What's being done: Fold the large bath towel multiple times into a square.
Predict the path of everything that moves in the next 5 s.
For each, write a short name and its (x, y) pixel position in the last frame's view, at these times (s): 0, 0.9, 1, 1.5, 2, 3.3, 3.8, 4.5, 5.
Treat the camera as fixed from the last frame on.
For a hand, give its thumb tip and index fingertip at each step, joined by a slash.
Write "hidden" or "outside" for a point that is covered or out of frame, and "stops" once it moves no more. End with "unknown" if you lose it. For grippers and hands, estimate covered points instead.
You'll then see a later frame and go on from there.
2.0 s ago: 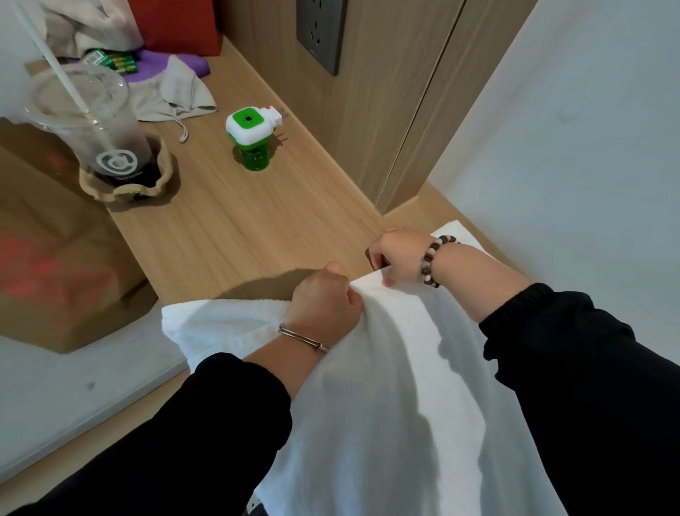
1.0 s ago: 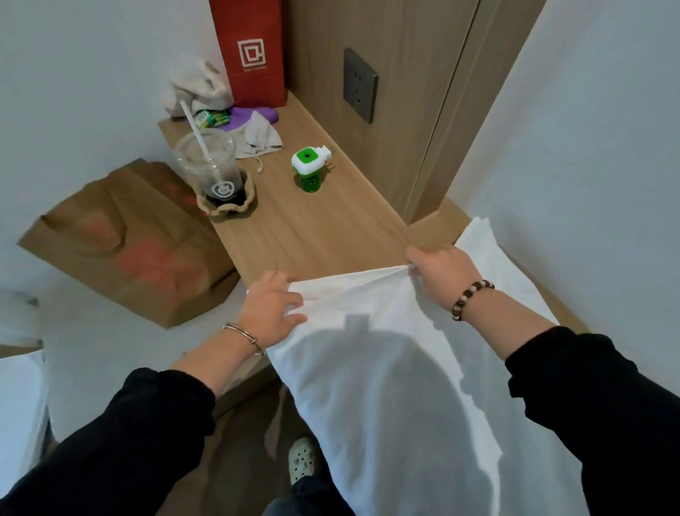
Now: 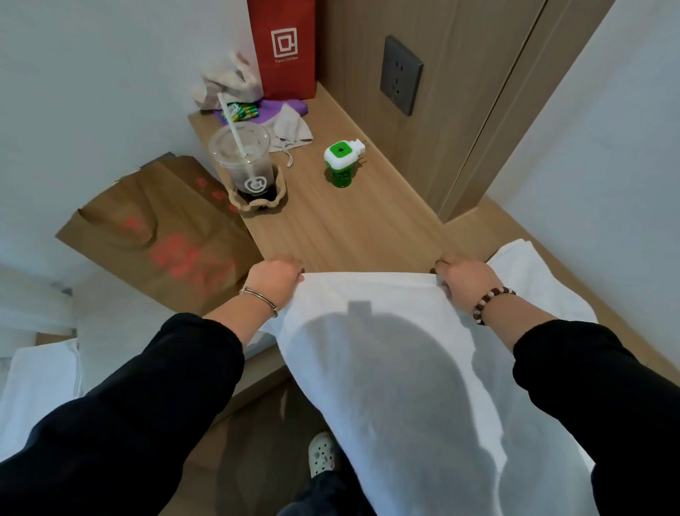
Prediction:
large white bath towel: (436, 388) (437, 391) (443, 397) outside outside outside outside outside outside
left hand: (301, 269)/(294, 269) (328, 286)/(317, 281) (330, 285)/(315, 284) (352, 331)/(321, 329) (555, 455)/(499, 435) (657, 48)/(613, 74) unknown
right hand: (449, 279)/(442, 279) (415, 263)/(424, 264) (421, 255)/(431, 255) (555, 349)/(541, 353) outside unknown

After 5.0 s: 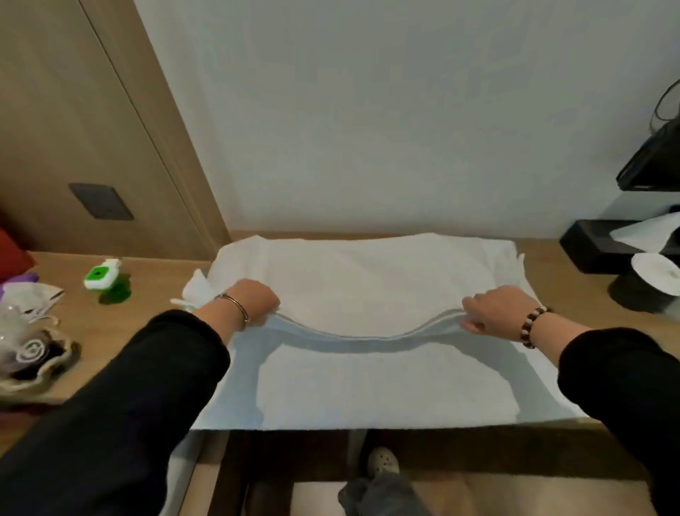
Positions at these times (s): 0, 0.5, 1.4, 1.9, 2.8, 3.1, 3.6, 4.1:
large white bath towel: (372, 330) (359, 331) (351, 323) (360, 331) (375, 306) (387, 305) (376, 307) (337, 304)
left hand: (263, 306)/(265, 307) (328, 361)/(359, 333) (422, 375)/(428, 330) (419, 359)/(429, 330) (428, 347)/(435, 314) (362, 350)/(367, 316) (193, 364)/(165, 358) (184, 370)/(177, 357)
right hand: (460, 318)/(471, 308) (486, 360)/(471, 348) (523, 318)/(521, 328) (559, 329)/(559, 344) (485, 328)/(482, 306) (437, 333)/(434, 302) (292, 356)/(286, 319) (294, 309)/(293, 318)

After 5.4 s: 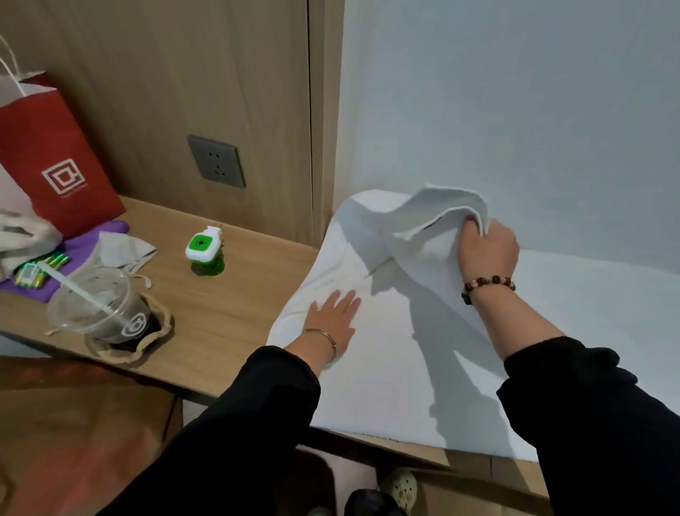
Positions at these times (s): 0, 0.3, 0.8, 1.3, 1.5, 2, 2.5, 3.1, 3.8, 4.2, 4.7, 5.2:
large white bath towel: (467, 340) (476, 334) (489, 321) (489, 320) (501, 320) (506, 332) (500, 356) (507, 355) (493, 361) (470, 367) (466, 363) (461, 359)
left hand: (351, 323)/(356, 295) (340, 286)/(328, 266) (317, 227)/(317, 231) (378, 210)/(406, 219) (391, 175)/(419, 195) (396, 187)/(399, 184) (292, 375)/(303, 370) (287, 340)/(277, 340) (299, 398)/(301, 390) (314, 333)/(320, 340) (295, 276)/(297, 290) (301, 267)/(314, 267)
right hand: (476, 219)/(474, 244) (489, 216)/(493, 242) (522, 194)/(521, 215) (505, 188)/(517, 208) (486, 185)/(510, 206) (447, 240)/(447, 239) (391, 391)/(370, 364) (436, 399)/(404, 359) (411, 356)/(413, 360) (392, 331)/(403, 320) (390, 331)/(402, 318) (379, 349)/(396, 314)

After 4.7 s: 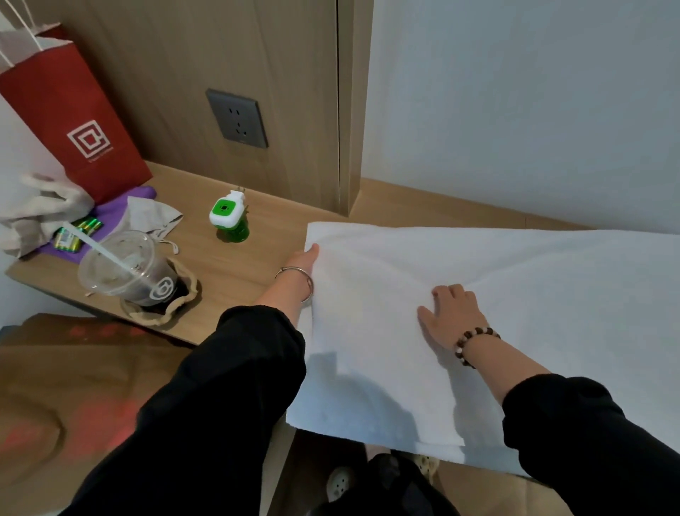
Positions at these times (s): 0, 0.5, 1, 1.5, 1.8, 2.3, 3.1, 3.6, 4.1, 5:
large white bath towel: (505, 340) (500, 336) (493, 337) (503, 322) (497, 314) (494, 317) (479, 321) (486, 325) (480, 328) (452, 326)
left hand: (320, 243)/(323, 258) (326, 234)/(341, 234) (314, 256)/(316, 253) (336, 288)/(326, 264) (346, 289)/(335, 294) (306, 325)/(310, 294) (319, 343)/(321, 349) (310, 360)/(315, 365) (302, 375)/(314, 347) (266, 364)/(276, 354)
right hand: (421, 304)/(434, 290) (408, 322)/(428, 285) (408, 322)/(427, 286) (420, 297)/(444, 266) (413, 303)/(432, 274) (361, 371)/(365, 323) (356, 352)/(356, 352) (357, 373)/(351, 351) (372, 319)/(370, 323) (338, 401)/(319, 379)

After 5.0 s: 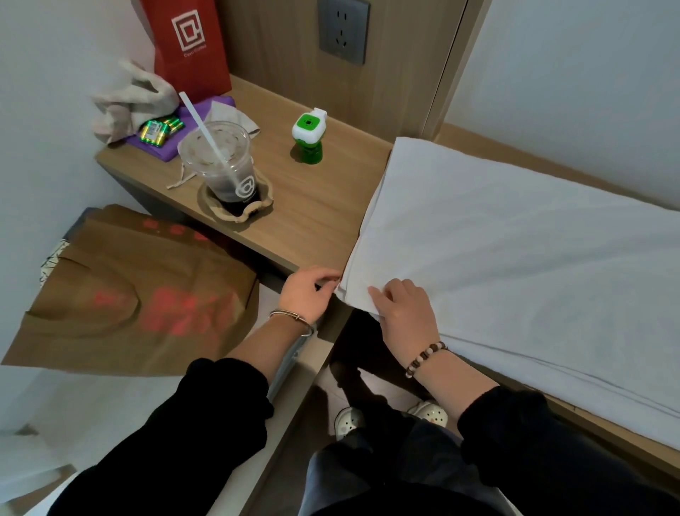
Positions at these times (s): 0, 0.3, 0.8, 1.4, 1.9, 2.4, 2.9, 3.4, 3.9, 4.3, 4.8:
large white bath towel: (521, 277) (525, 277) (549, 290) (569, 290) (572, 295) (550, 292) (514, 279) (520, 282) (581, 320) stops
left hand: (330, 277)/(339, 272) (357, 278)/(349, 282) (421, 293)/(435, 267) (495, 340)/(524, 305) (456, 336)/(516, 335) (537, 376)/(582, 347) (651, 426)/outside (648, 435)/outside outside outside outside
right hand: (394, 324)/(380, 300) (388, 312)/(369, 277) (481, 350)/(466, 314) (608, 383)/(591, 349) (591, 396)/(577, 357) (594, 429)/(586, 392) outside outside outside outside outside

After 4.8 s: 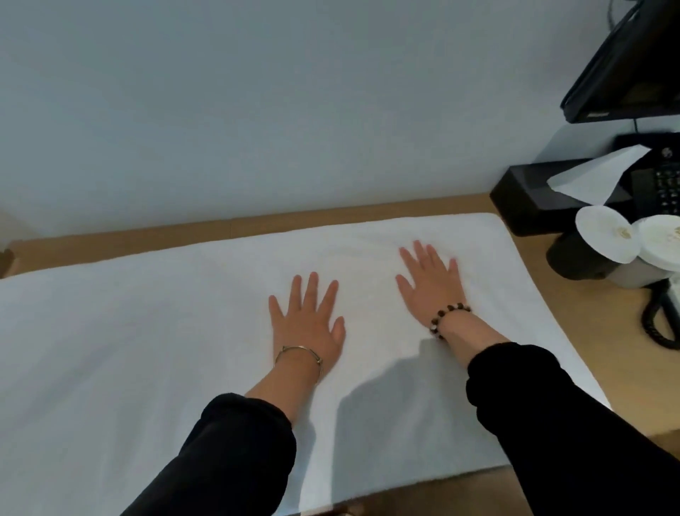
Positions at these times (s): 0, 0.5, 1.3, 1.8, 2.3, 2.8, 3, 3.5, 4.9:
large white bath towel: (282, 356) (282, 356) (282, 356) (282, 356) (275, 345) (276, 347) (275, 341) (270, 340) (247, 339)
left hand: (337, 314)/(330, 277) (340, 310)/(333, 272) (197, 334)/(196, 297) (81, 342)/(64, 309) (31, 278)/(27, 290) (77, 315)/(78, 296) (27, 312)/(54, 311) (20, 276)/(13, 273) outside
right hand: (401, 275)/(405, 248) (424, 269)/(428, 242) (246, 308)/(255, 274) (142, 305)/(158, 268) (144, 308)/(161, 269) (147, 300)/(163, 272) (148, 276)/(161, 275) (157, 279)/(164, 275) (139, 274)/(139, 263)

